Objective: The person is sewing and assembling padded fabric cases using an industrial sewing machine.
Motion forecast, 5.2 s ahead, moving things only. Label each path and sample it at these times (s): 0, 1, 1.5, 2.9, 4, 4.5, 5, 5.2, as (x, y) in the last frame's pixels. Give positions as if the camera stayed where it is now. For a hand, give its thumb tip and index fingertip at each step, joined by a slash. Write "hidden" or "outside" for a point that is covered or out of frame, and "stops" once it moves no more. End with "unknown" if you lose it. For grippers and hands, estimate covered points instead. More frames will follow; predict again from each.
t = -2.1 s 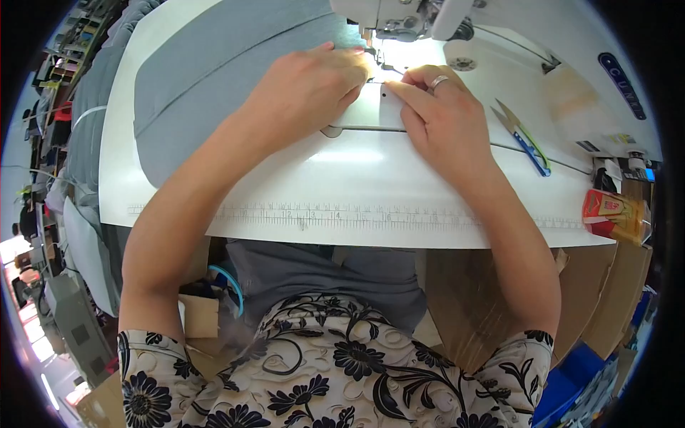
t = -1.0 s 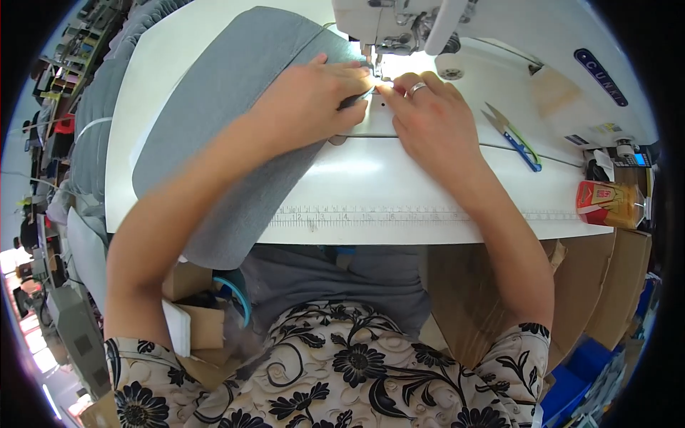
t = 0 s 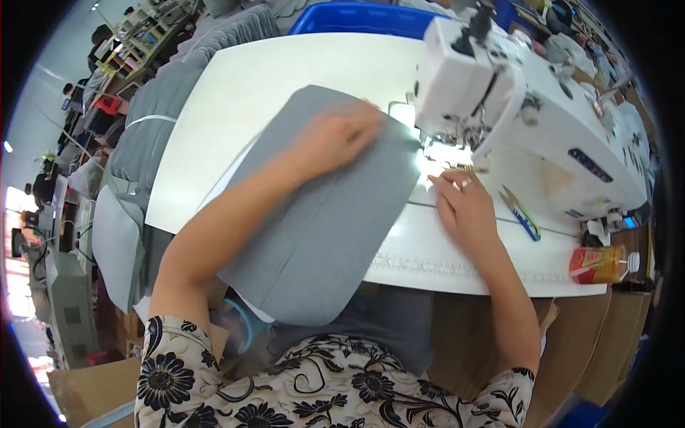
gray padded fabric case panel: (316, 198) (312, 197) (314, 197) (329, 233) (333, 239) stops
left hand: (373, 131)/(377, 116) (393, 179)/(399, 156) (398, 177)/(409, 161) (346, 322)/(387, 270) (304, 329)/(324, 318) (334, 349)/(330, 335) (349, 347)/(366, 342) (345, 341)/(364, 338)
right hand: (444, 195)/(433, 178) (301, 296)/(297, 288) (396, 223)/(392, 203) (391, 307)/(397, 284) (369, 303)/(355, 294) (366, 318)/(353, 309) (367, 322)/(357, 320) (370, 329)/(358, 327)

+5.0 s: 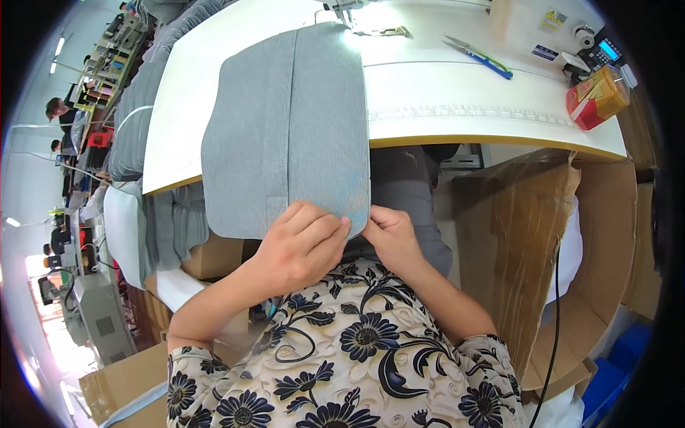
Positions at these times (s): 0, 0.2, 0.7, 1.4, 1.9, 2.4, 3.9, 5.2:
gray padded fabric case panel: (289, 131) (284, 129) (288, 133) (285, 131) (290, 128) (290, 121) (293, 83) (287, 39)
left hand: (333, 241)/(345, 224) (329, 238)/(343, 223) (332, 250)/(347, 230) (341, 241)/(347, 230) (357, 116)/(361, 89) (352, 89)/(351, 67) (359, 114)/(355, 85) (336, 89)/(350, 66)
right hand: (354, 216)/(344, 219) (359, 223)/(348, 226) (369, 226)/(355, 238) (379, 230)/(375, 217) (382, 245)/(375, 232) (390, 252)/(386, 244) (390, 169)/(387, 161) (372, 75)/(366, 70)

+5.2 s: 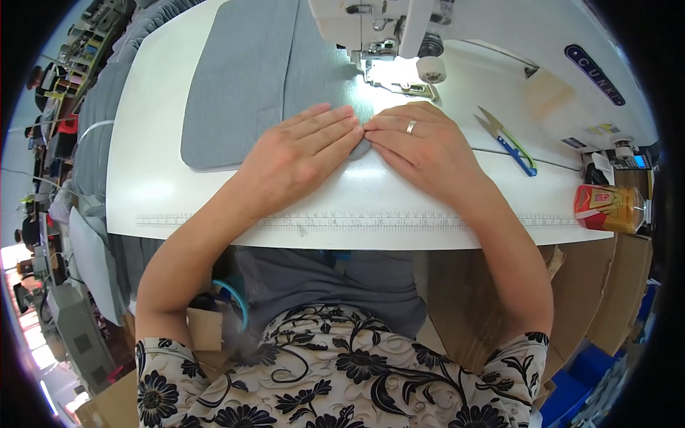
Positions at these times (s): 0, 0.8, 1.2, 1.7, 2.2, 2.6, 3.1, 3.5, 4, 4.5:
gray padded fabric case panel: (280, 75) (282, 75) (278, 65) (265, 70) (246, 92) (246, 119) (250, 156) (246, 154) (241, 139) (244, 138)
left hand: (336, 153)/(359, 127) (327, 161)/(355, 144) (328, 148)/(358, 129) (341, 103)/(355, 90) (333, 108)/(340, 90) (358, 117)/(357, 104) (366, 113)/(353, 103) (302, 260)/(321, 207) (293, 215)/(314, 186) (288, 226)/(302, 210)
right hand: (383, 145)/(378, 138) (398, 157)/(382, 139) (393, 150)/(377, 124) (402, 120)/(389, 107) (400, 119)/(388, 107) (403, 123)/(388, 111) (399, 119)/(391, 109) (351, 253)/(336, 242) (328, 231)/(316, 238) (320, 239)/(311, 247)

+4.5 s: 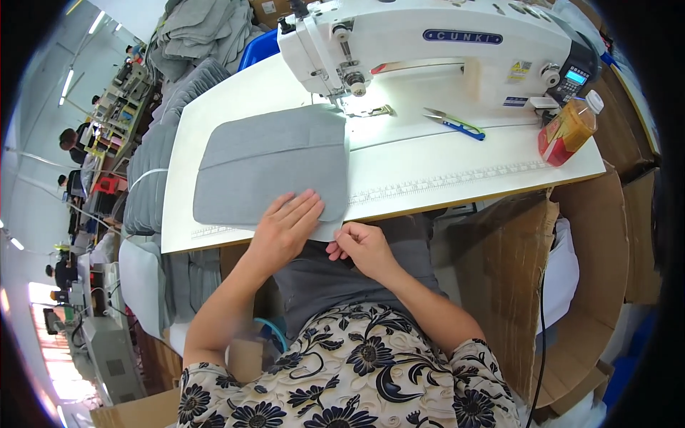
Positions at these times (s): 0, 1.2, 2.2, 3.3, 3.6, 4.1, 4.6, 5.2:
gray padded fabric case panel: (274, 164) (274, 171) (271, 172) (271, 155) (270, 154) (269, 156) (276, 163) (282, 175)
left hand: (310, 223)/(317, 207) (328, 119)/(322, 118) (342, 130)/(339, 133) (311, 149)/(319, 137) (318, 155)/(325, 136) (321, 156)/(332, 142) (333, 152)/(339, 138) (355, 154)/(344, 155)
right hand: (336, 234)/(331, 244) (327, 236)/(341, 252) (349, 170)/(343, 155) (341, 185)/(333, 172) (331, 205)/(319, 188) (334, 213)/(321, 195) (349, 201)/(341, 185) (367, 199)/(357, 184)

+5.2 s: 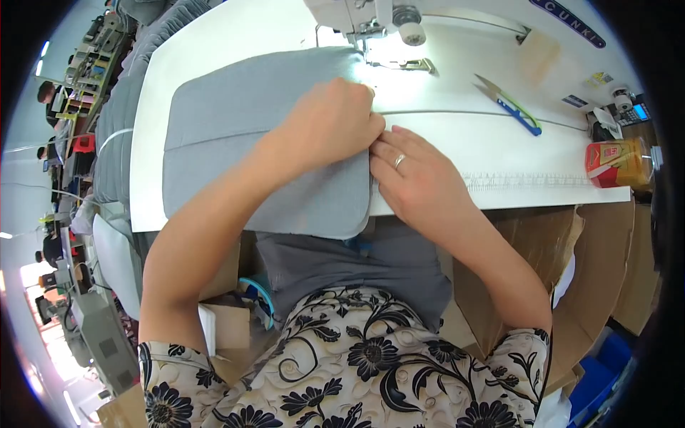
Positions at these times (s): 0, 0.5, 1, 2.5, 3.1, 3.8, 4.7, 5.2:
gray padded fabric case panel: (268, 141) (264, 142) (263, 141) (262, 149) (273, 147) (273, 136) (269, 127) (262, 120)
left hand: (371, 116)/(354, 114) (323, 225)/(346, 185) (319, 218)/(344, 201) (331, 224)/(350, 209) (349, 203)/(364, 177) (364, 99)/(364, 86) (362, 112)/(365, 92) (361, 97)/(363, 79)
right hand: (383, 181)/(372, 160) (360, 223)/(348, 214) (362, 213)/(347, 214) (381, 221)/(374, 200) (398, 228)/(389, 205) (396, 214)/(387, 199) (392, 202)/(385, 188) (391, 186)/(381, 167)

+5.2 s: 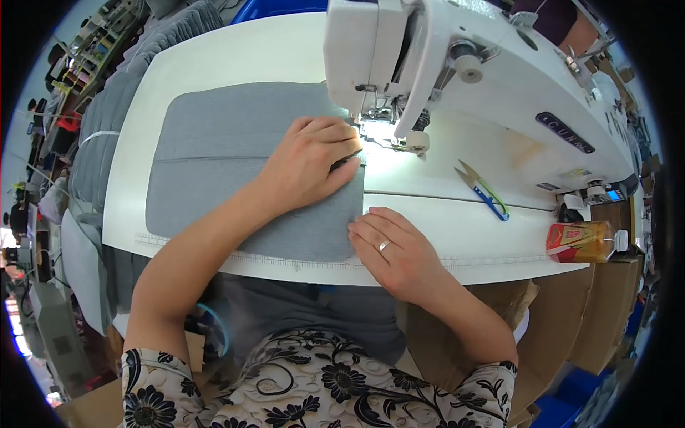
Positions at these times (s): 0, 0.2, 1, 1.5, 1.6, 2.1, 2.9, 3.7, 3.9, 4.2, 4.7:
gray padded fabric case panel: (255, 168) (251, 161) (253, 147) (246, 147) (250, 146) (259, 151) (261, 153) (268, 141) (265, 131) stops
left hand: (352, 163)/(357, 146) (353, 157)/(356, 142) (349, 147)/(345, 136) (338, 226)/(346, 205) (337, 222)/(344, 203) (333, 211)/(345, 191) (325, 237)/(348, 210) (353, 154)/(349, 140) (353, 145)/(349, 130) (335, 198)/(352, 175) (330, 203)/(349, 191)
right hand: (365, 253)/(359, 235) (366, 249)/(359, 229) (361, 223)/(355, 210) (362, 217)/(356, 204) (364, 213)/(358, 201) (375, 229)/(363, 214) (381, 227)/(366, 205) (375, 232)/(363, 206) (374, 213)/(363, 192) (381, 204)/(367, 185) (377, 211)/(367, 191)

